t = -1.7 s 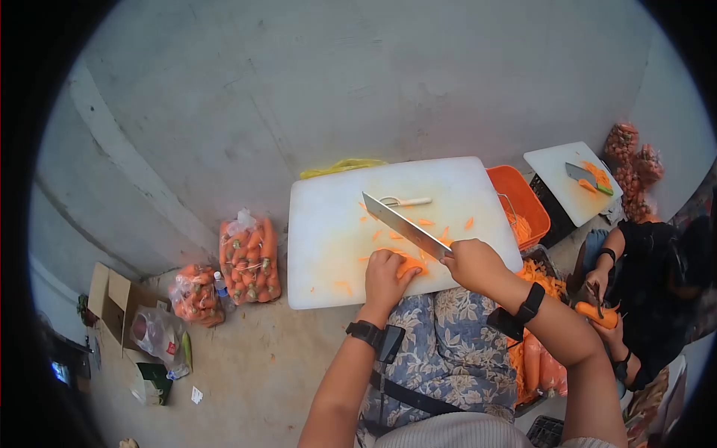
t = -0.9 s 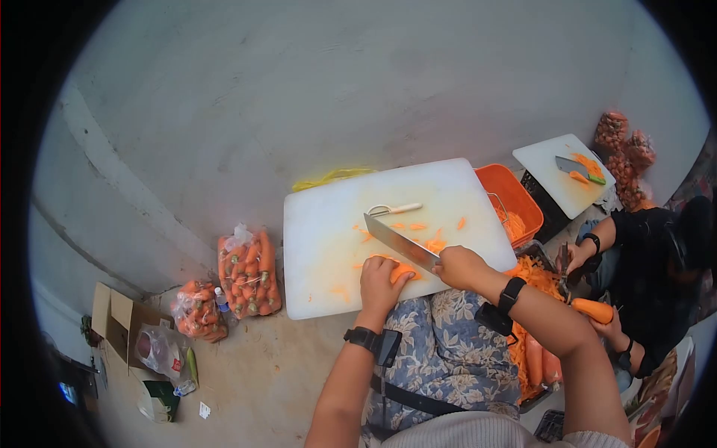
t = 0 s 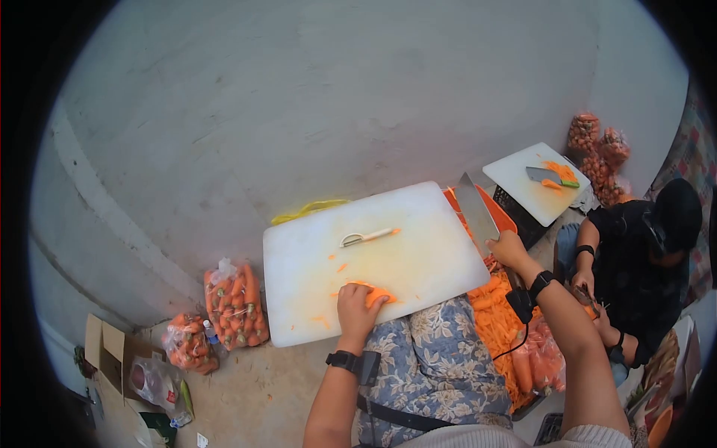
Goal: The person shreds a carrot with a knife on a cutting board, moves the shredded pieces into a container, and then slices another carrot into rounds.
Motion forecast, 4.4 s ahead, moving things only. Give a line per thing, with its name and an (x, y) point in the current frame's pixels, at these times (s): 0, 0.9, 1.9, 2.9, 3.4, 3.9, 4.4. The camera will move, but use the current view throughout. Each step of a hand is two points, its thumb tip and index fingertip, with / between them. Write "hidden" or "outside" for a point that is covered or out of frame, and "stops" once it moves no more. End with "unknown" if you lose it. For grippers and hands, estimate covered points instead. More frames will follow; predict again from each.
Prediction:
steel cleaver with wooden handle: (479, 217) (388, 279) (353, 286) (354, 282) (351, 277) (352, 277) (357, 283)
left hand: (385, 298)/(369, 293) (366, 317)/(359, 303) (365, 310)/(361, 293) stops
right hand: (486, 243)/(495, 255) (425, 299)/(436, 298) (392, 294)/(402, 290) (391, 292)/(401, 289) (388, 289)/(401, 286) (388, 289)/(401, 288) (392, 294)/(403, 293)

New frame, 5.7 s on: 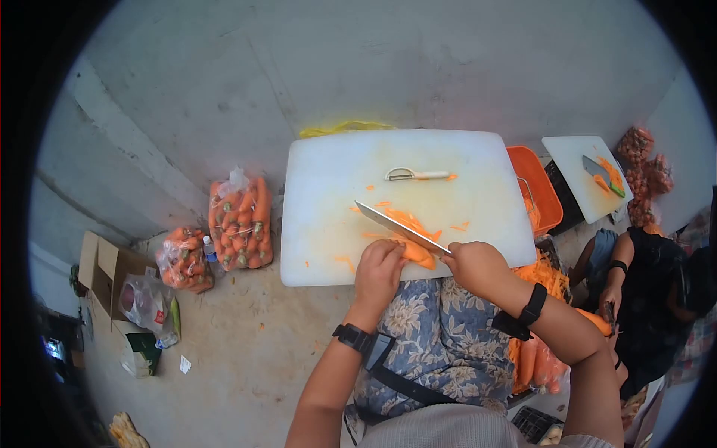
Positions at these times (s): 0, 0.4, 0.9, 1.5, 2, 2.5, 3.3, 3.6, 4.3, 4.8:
right hand: (444, 259)/(457, 260) (443, 264)/(456, 266) (446, 259)/(460, 259) (452, 259)/(466, 264) (453, 265)/(466, 269) (447, 273)/(460, 275) (452, 263)/(466, 264) (446, 270)/(458, 270) (446, 263)/(459, 265) (445, 259)/(459, 264)

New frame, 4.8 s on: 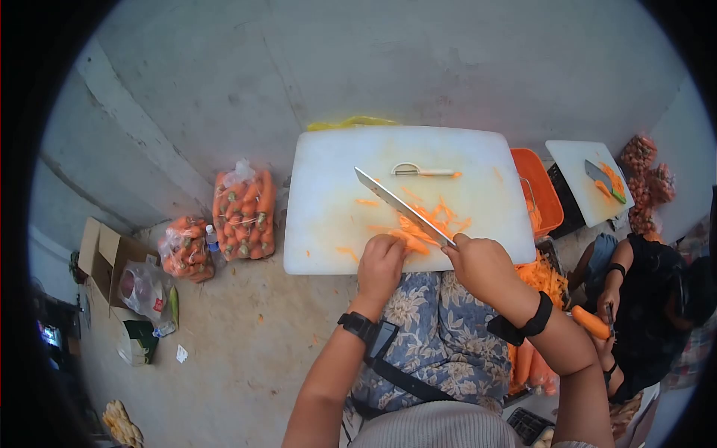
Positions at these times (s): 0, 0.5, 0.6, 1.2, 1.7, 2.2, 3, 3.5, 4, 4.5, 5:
steel cleaver with wooden handle: (408, 211) (404, 212) (407, 227) (411, 221) (409, 206) (403, 205) (402, 212) (402, 227) (398, 228) stops
left hand: (406, 251)/(402, 243) (407, 252)/(402, 244) (407, 252)/(403, 244) (407, 252)/(403, 243) (407, 251)/(402, 244) (407, 251)/(402, 244) (407, 252)/(401, 245) (399, 256)/(389, 245) (392, 254)/(389, 248) stops
right hand: (447, 252)/(461, 257) (444, 254)/(457, 258) (441, 258)/(454, 262) (445, 252)/(456, 258) (447, 248)/(460, 253) (442, 252)/(455, 256) (441, 252)/(454, 255) (437, 261)/(448, 264) stops

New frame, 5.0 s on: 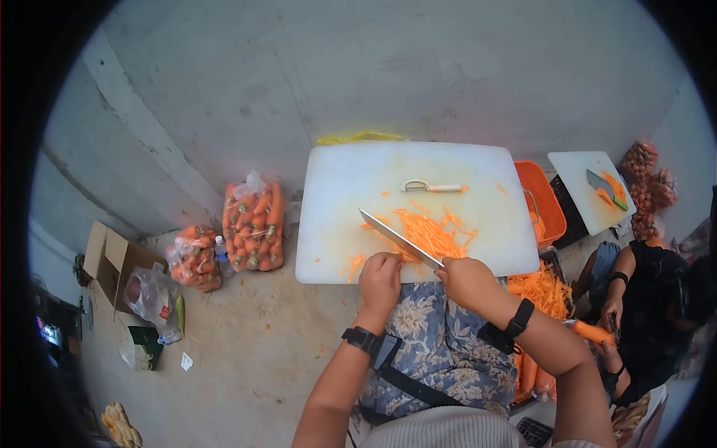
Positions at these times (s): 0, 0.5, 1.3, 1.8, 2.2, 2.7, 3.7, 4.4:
left hand: (400, 263)/(398, 259) (398, 264)/(399, 260) (396, 269)/(399, 265) (397, 268)/(398, 265) (396, 268)/(397, 264) (389, 265)/(388, 261) (362, 269)/(358, 263) (334, 272)/(327, 257)
right hand: (439, 270)/(450, 271) (438, 274)/(451, 276) (438, 279)/(449, 281) (434, 274)/(445, 275) (435, 276)/(446, 278) (435, 275)/(444, 277) (431, 274)/(444, 277) (417, 260)/(420, 264)

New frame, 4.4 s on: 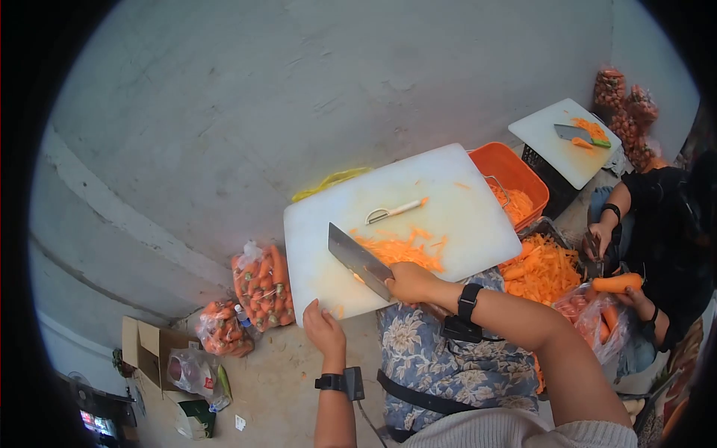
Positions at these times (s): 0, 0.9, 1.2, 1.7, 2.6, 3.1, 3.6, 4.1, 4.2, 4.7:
steel cleaver with wooden handle: (362, 262) (470, 218) (496, 195) (502, 174) (466, 219) (478, 194) (415, 231) (443, 216) (435, 213) (408, 235)
carrot slices cut into shreds: (401, 251) (513, 204) stops
left hand: (325, 313)/(315, 302) (380, 274)/(370, 260) (395, 265)/(391, 249) (390, 264)/(384, 247) (354, 276)/(346, 266) (360, 275)/(351, 264) (364, 276)/(357, 267) (368, 277)/(360, 267) stops
right hand: (387, 284)/(394, 285) (494, 242)/(495, 244) (515, 219)/(519, 224) (517, 206)/(520, 209) (488, 238)/(493, 242) (498, 221)/(502, 225) (432, 257)/(439, 263) (462, 241)/(468, 245) (453, 237)/(459, 239) (431, 249)/(437, 253)

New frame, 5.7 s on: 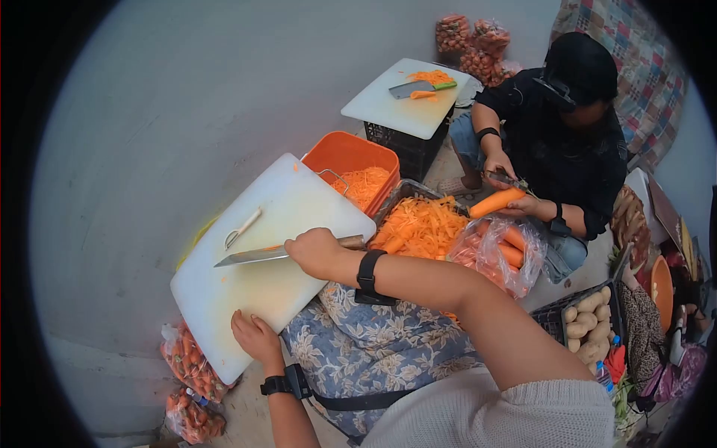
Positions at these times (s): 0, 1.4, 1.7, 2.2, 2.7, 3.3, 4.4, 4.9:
steel cleaver with wooden handle: (263, 254) (275, 270) (275, 270) (275, 270) (271, 268) (286, 250) (300, 298) (293, 307)
whole peeled carrot: (391, 245) (390, 243) (413, 226) (330, 278) (239, 349) (248, 331) (262, 322) (262, 326)
left hand: (252, 317)/(240, 310) (255, 324)/(244, 315) (257, 324)/(245, 315) (302, 312)/(272, 295) (251, 358)/(232, 339) (265, 337)/(256, 323) (276, 318)/(272, 309) (274, 314)/(271, 308)
right hand: (300, 255)/(300, 250) (401, 261)/(392, 252) (404, 237)/(407, 227) (346, 246)/(342, 239) (295, 293)/(278, 258) (315, 272)/(300, 252) (321, 281)/(296, 277) (311, 280)/(289, 277)

